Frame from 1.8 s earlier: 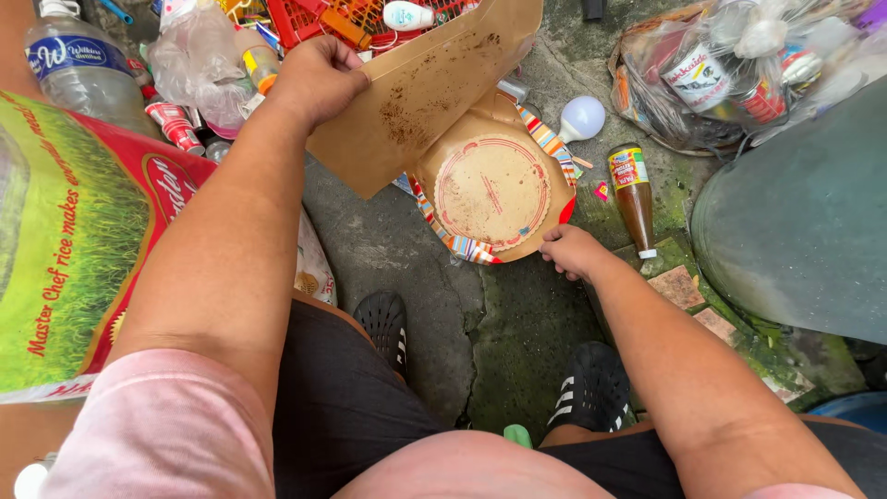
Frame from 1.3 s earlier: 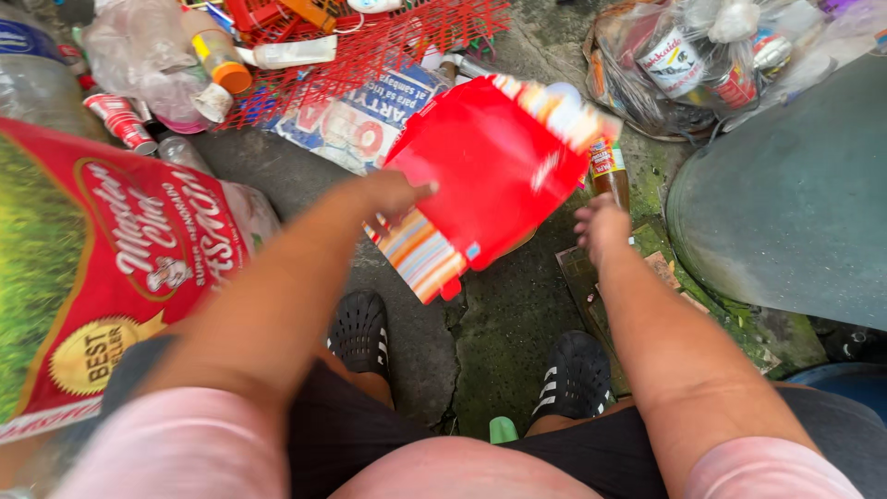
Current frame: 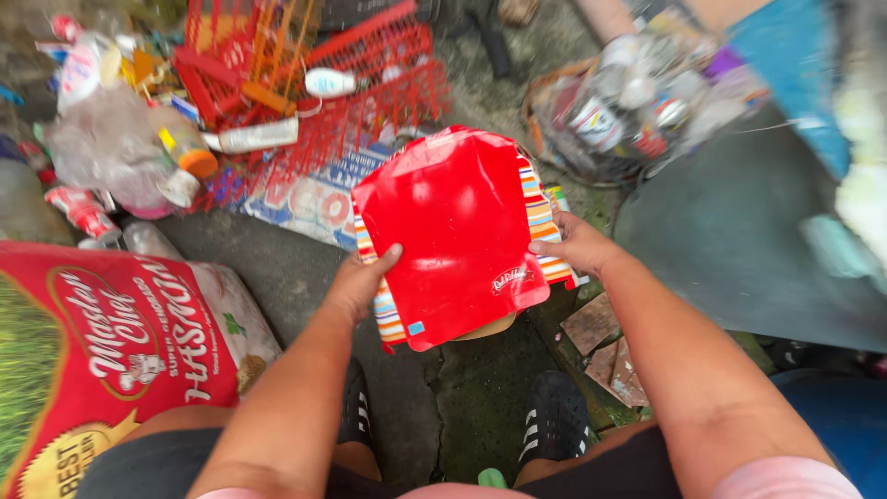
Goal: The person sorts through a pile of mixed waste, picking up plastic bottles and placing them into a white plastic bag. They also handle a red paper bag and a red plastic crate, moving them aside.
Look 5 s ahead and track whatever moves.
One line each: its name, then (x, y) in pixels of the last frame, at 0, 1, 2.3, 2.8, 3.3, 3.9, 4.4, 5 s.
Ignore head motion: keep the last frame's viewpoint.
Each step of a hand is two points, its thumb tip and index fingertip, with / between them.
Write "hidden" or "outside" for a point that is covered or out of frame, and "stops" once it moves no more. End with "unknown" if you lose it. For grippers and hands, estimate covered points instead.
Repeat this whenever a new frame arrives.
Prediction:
red cake box with striped sides: (455, 236) (472, 300) (536, 387) (524, 411) (481, 423) (471, 430) (479, 426) (480, 407)
left hand: (399, 248)/(398, 241) (366, 259)/(370, 218) (488, 423)/(499, 298) (479, 385)/(507, 279) (504, 379)/(484, 350) (487, 382)/(471, 368) (463, 361)/(455, 360) (484, 359)/(472, 303)
right hand: (531, 246)/(534, 228) (624, 308)/(622, 224) (564, 366)/(577, 344) (536, 382)/(551, 334) (541, 388)/(536, 357) (529, 384)/(530, 361) (522, 386)/(526, 360) (535, 385)/(531, 322)

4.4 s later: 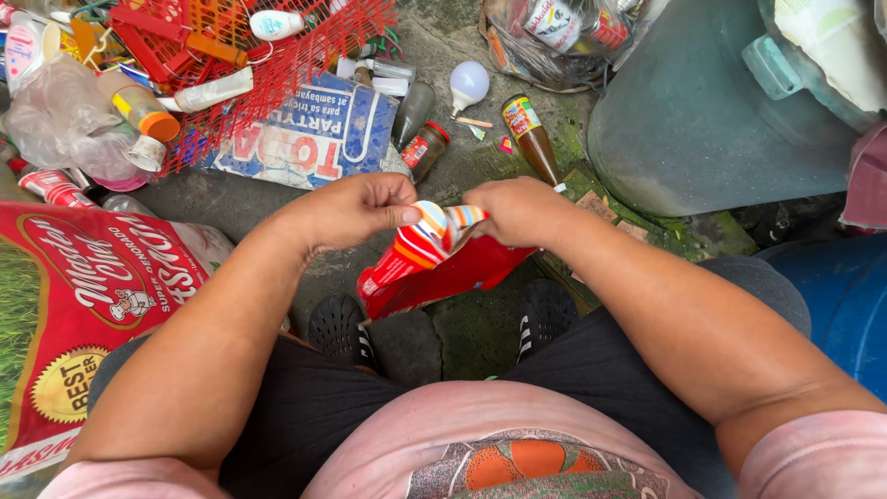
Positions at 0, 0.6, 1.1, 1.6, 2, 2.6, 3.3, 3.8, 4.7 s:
red cake box with striped sides: (443, 266) (440, 247) (435, 248) (472, 209) (471, 185) (475, 198) (477, 208) (467, 206) (466, 208)
left hand: (423, 214)/(420, 219) (435, 206)/(426, 176) (427, 176)/(427, 166) (389, 223)/(386, 163) (388, 239)/(383, 161) (391, 237)/(390, 141) (394, 219)/(394, 136) (406, 194)/(396, 131) (359, 159)/(374, 172)
right hand: (474, 240)/(476, 221) (476, 227)/(471, 188) (465, 198)/(471, 168) (529, 153)/(528, 139) (552, 129)/(549, 109) (548, 121)/(544, 104) (542, 130)/(537, 118) stops

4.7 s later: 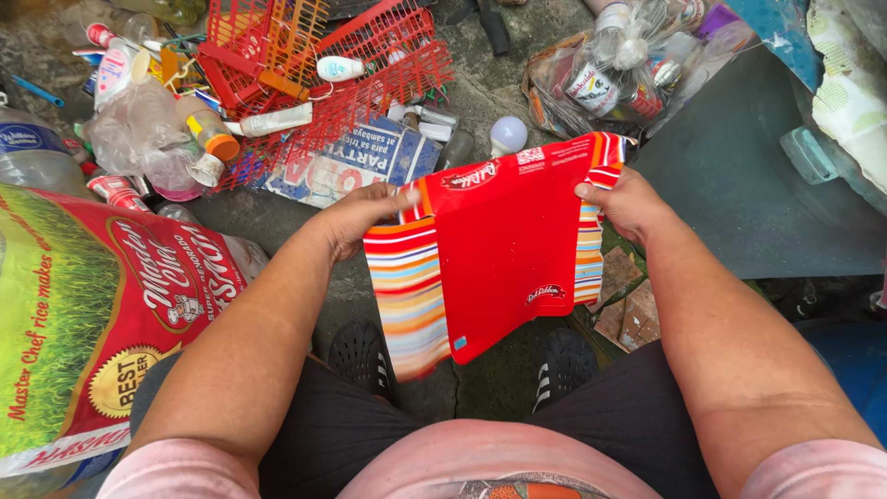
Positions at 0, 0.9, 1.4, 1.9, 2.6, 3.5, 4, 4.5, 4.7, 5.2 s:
red cake box with striped sides: (502, 247) (498, 300) (467, 271) (458, 292) (464, 284) (463, 285) (466, 286) (472, 219) (456, 135) (501, 162)
left hand: (410, 190)/(419, 202) (454, 288)/(460, 251) (420, 264)/(412, 257) (402, 322)/(398, 308) (471, 356)/(478, 311) (486, 346)/(482, 305) (417, 283)/(402, 277) (397, 216)/(395, 201) (347, 142)/(353, 127) (373, 131)/(375, 78)
right hand: (578, 188)/(576, 171) (529, 232)/(535, 218) (481, 319)/(483, 278) (473, 337)/(475, 293) (537, 295)/(551, 291) (518, 310)/(540, 315) (523, 297)/(527, 293) (560, 203)/(565, 183) (724, 94)/(630, 89) (677, 194)/(666, 157)

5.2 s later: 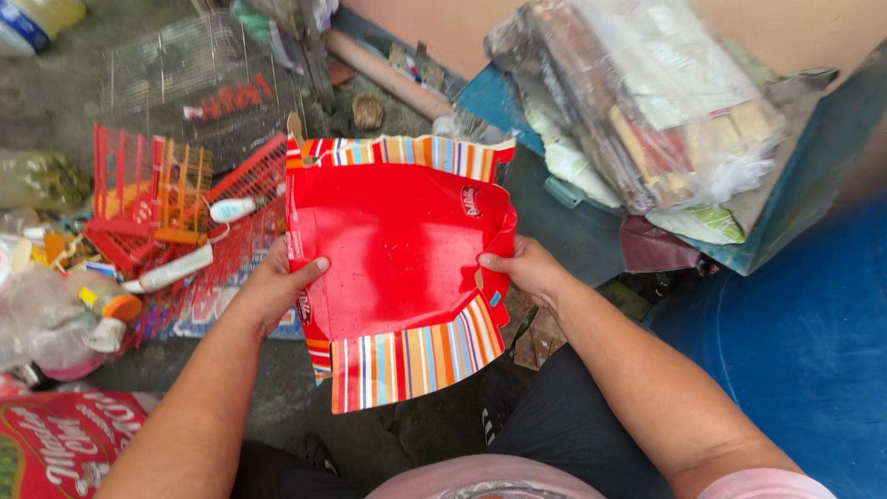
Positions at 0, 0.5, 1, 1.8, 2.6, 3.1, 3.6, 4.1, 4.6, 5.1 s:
red cake box with striped sides: (395, 261) (405, 238) (384, 111) outside hidden hidden hidden hidden hidden hidden
left hand: (328, 260)/(322, 233) (310, 239)/(320, 223) (265, 99)/(271, 78) outside unknown
right hand: (481, 258)/(474, 242) (476, 253)/(474, 240) (494, 114)/(493, 104) outside unknown

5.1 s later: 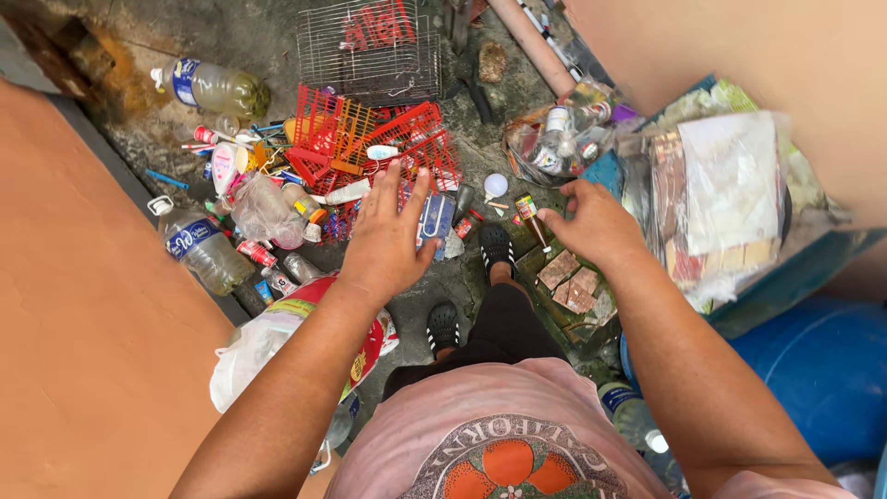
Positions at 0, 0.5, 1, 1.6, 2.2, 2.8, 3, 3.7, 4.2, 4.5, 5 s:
wire cage trap: (369, 49) (369, 49) (369, 49) (369, 49) (331, 62) (407, 50) (498, 81) (740, 254) (764, 389) (691, 375) (669, 358)
clear plastic bag of paper and cardboard: (714, 201) (714, 201) (714, 201) (714, 201) (714, 201) (714, 201) (714, 201) (714, 201) (714, 201) (725, 164) (737, 171)
left hand: (432, 242)/(420, 170) (584, 49)/outside (380, 149)/(361, 143) (360, 136)/(332, 114) (353, 131)/(320, 112) (386, 138)/(359, 106) (429, 166)/(406, 124) (563, 104)/(576, 88) (718, 238)/(725, 220) (684, 266)/(725, 263) (722, 270)/(751, 250)
right hand: (542, 216)/(568, 195) (466, 189)/(483, 174) (448, 181)/(458, 174) (382, 107)/(382, 110) (376, 67)/(375, 72) (441, 99)/(441, 94) (491, 126)/(494, 115) (701, 261)/(723, 252) (686, 369)/(713, 366) (656, 368)/(668, 368) (638, 360)/(648, 359)

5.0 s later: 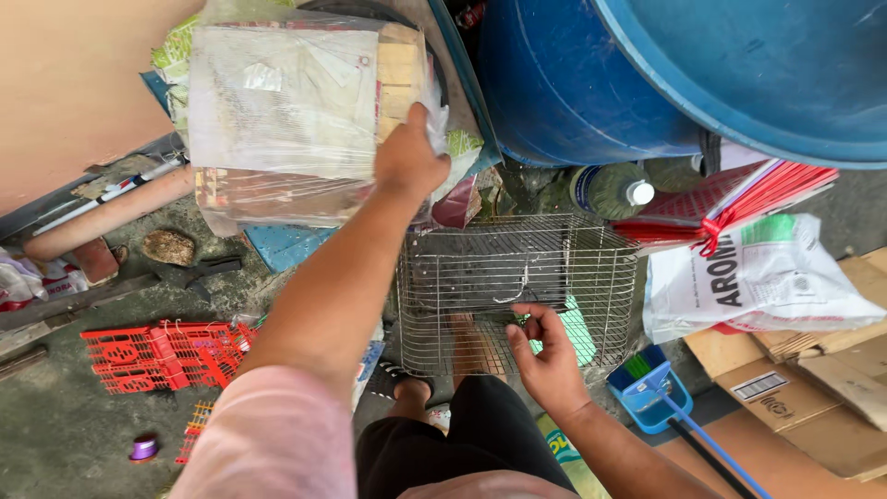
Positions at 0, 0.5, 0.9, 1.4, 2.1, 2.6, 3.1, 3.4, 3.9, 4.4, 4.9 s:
wire cage trap: (513, 298) (497, 331) (463, 335) (408, 309) (309, 119) (339, 138) stops
clear plastic bag of paper and cardboard: (308, 122) (252, 125) (236, 294) (248, 355) (335, 359) (397, 298) (447, 302) (500, 271) (522, 234) (525, 227) (525, 227)
left hand: (442, 159)/(423, 119) (229, 263)/(189, 237) (160, 407)/(122, 401) (200, 419)/(171, 412) (292, 407)/(276, 393) (368, 354)/(358, 333) (458, 328)/(468, 308) (494, 289)/(506, 246) (493, 280)/(484, 232) (452, 298)/(436, 251) (291, 408)/(251, 379)
right hand: (508, 331)/(515, 312) (488, 366)/(491, 343) (460, 373)/(462, 351) (355, 331)/(360, 312) (211, 122)/(216, 86) (278, 162)/(276, 140) (473, 330)/(467, 306) (513, 291)/(522, 284) (515, 218)/(515, 228) (477, 281)/(475, 275) (329, 367)/(330, 356)

